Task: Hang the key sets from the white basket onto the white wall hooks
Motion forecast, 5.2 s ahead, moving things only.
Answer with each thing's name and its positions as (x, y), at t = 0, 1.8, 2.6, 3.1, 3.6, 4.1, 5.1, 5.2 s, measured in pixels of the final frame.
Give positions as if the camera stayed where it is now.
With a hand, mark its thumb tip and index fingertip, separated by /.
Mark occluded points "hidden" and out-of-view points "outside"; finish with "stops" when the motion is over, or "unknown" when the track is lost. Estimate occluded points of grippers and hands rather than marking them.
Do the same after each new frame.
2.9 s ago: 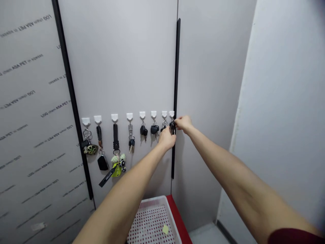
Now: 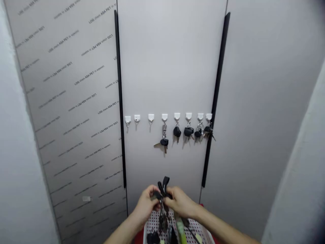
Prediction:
black strap keychain with yellow-green charms: (179, 225) (184, 225) (184, 225) (184, 225) (184, 225) (184, 225) (184, 229) (185, 231)
black key set with oval fob: (188, 132) (191, 121) (191, 126) (191, 129) (161, 224) hidden hidden hidden
black keys on a ring: (209, 131) (209, 131) (209, 131) (212, 127) (189, 174) hidden hidden hidden
left hand: (163, 201)/(160, 196) (197, 123)/(199, 125) unknown
right hand: (166, 202)/(161, 206) (212, 122)/(208, 125) (203, 155)/(200, 153) (217, 127)/(215, 125) (198, 171)/(192, 168) (186, 146)/(184, 163) (181, 205)/(177, 205) (186, 207)/(182, 207)

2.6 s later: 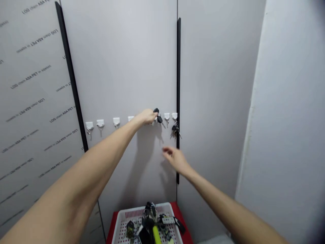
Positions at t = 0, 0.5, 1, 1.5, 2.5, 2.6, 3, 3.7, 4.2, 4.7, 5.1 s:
black fob with braided strap: hidden hidden hidden hidden hidden hidden hidden hidden (144, 242) (119, 199) (85, 160)
black strap keychain with yellow-green charms: (154, 228) (154, 228) (154, 228) (154, 228) (151, 233) (150, 237) (149, 233) (152, 225) (142, 235) stops
black key set with oval fob: (154, 127) (151, 131) (124, 236) hidden hidden hidden hidden hidden hidden hidden hidden
black keys on a ring: (175, 130) (177, 126) (155, 176) hidden hidden hidden hidden hidden hidden hidden hidden
right hand: (164, 155)/(163, 153) (178, 126)/(177, 124) (159, 172)/(155, 170) (146, 149)/(143, 166) (150, 209)/(146, 209) (153, 210)/(150, 210) (159, 228)/(156, 229) (151, 241)/(151, 231) (145, 209)/(145, 208) (116, 171)/(118, 171) (79, 137)/(82, 139)

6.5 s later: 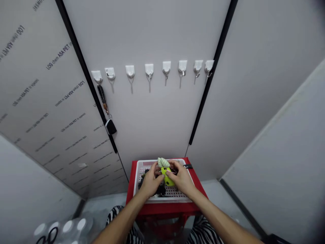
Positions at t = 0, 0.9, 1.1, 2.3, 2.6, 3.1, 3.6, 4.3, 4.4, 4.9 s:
black strap keychain with yellow-green charms: (166, 172) (150, 176) (148, 172) (155, 172) (147, 172) (120, 135) (120, 124) (127, 130) (122, 124) (121, 129)
left hand: (164, 177)/(161, 163) (146, 163)/(151, 165) (142, 159)/(148, 162) (160, 159)/(163, 155) (147, 140)/(149, 137) (107, 93)/(113, 100) (107, 81)/(107, 88) (121, 116)/(115, 107) (124, 129)/(118, 119) (154, 182)/(154, 176)
right hand: (168, 172)/(166, 163) (166, 177)/(169, 177) (167, 176)/(168, 177) (157, 150)/(158, 149) (140, 120)/(144, 114) (96, 81)/(100, 82) (106, 72)/(104, 75) (122, 105)/(121, 107) (133, 123)/(133, 125) (172, 184)/(167, 176)

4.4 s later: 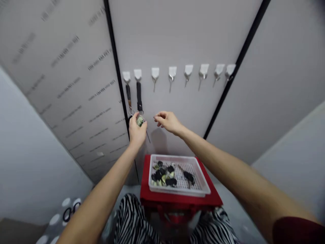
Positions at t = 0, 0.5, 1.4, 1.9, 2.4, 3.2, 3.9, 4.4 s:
black key set with oval fob: hidden hidden (163, 167) (173, 163) (161, 108) (155, 95) stops
left hand: (147, 125)/(142, 115) (168, 175)/(168, 170) (167, 153)/(168, 152) (165, 148)/(166, 145) (158, 106)/(158, 99) (168, 169)/(171, 163) (166, 164)/(167, 167) (163, 172)/(165, 173)
right hand: (156, 120)/(155, 122) (185, 179)/(180, 171) (175, 173)/(170, 164) (174, 159)/(174, 162) (164, 98)/(165, 99) (177, 172)/(173, 169) (181, 177)/(176, 175) (172, 178)/(171, 177)

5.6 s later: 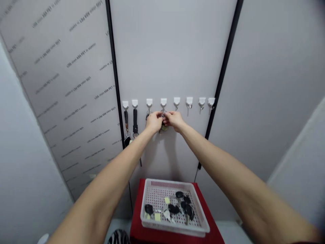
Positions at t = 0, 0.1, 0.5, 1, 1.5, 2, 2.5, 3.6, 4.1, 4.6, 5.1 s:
key set with metal clip: (188, 210) (188, 210) (188, 210) (188, 210) (181, 207) (183, 202) (183, 176) (176, 124) stops
black and silver key bunch: (172, 210) (172, 210) (172, 210) (174, 193) (173, 195) (172, 197) (171, 201) (171, 201) (170, 201) (170, 206) (175, 189)
left hand: (161, 117)/(163, 112) (162, 128)/(164, 122) (167, 208)/(168, 201) (172, 201)/(171, 190) (168, 197)/(173, 191) (166, 194)/(171, 198) (182, 173)/(184, 168) (170, 173)/(172, 168) (163, 198)/(167, 198) (168, 207)/(170, 204) (171, 185)/(173, 188)
right hand: (166, 111)/(164, 113) (168, 117)/(167, 116) (179, 215)/(174, 203) (176, 195)/(178, 198) (185, 210)/(182, 206) (186, 209)/(183, 206) (181, 162)/(182, 163) (181, 158)/(178, 154) (177, 205)/(173, 201) (174, 208)/(171, 204) (177, 188)/(174, 186)

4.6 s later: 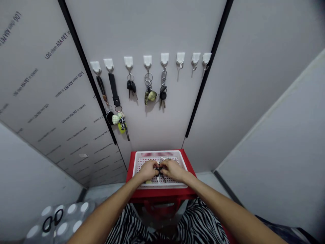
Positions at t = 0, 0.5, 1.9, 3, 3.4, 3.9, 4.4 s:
black and silver key bunch: (159, 171) (163, 157) (178, 80) stops
black keys on a ring: hidden hidden (173, 163) (187, 108) (197, 72) (190, 84) (190, 84)
black-headed key set: (140, 177) (140, 177) (140, 177) (140, 177) (140, 177) (140, 177) (145, 161)
left hand: (157, 172)/(159, 169) (159, 155)/(161, 157) (162, 164)/(165, 159) (182, 116)/(184, 108) (196, 83)/(197, 73) (149, 164)/(153, 158) (149, 159)/(150, 160)
right hand: (162, 172)/(160, 169) (164, 156)/(162, 155) (175, 164)/(172, 162) (190, 100)/(188, 103) (199, 63)/(200, 63) (175, 139)/(171, 137) (155, 170)/(153, 167)

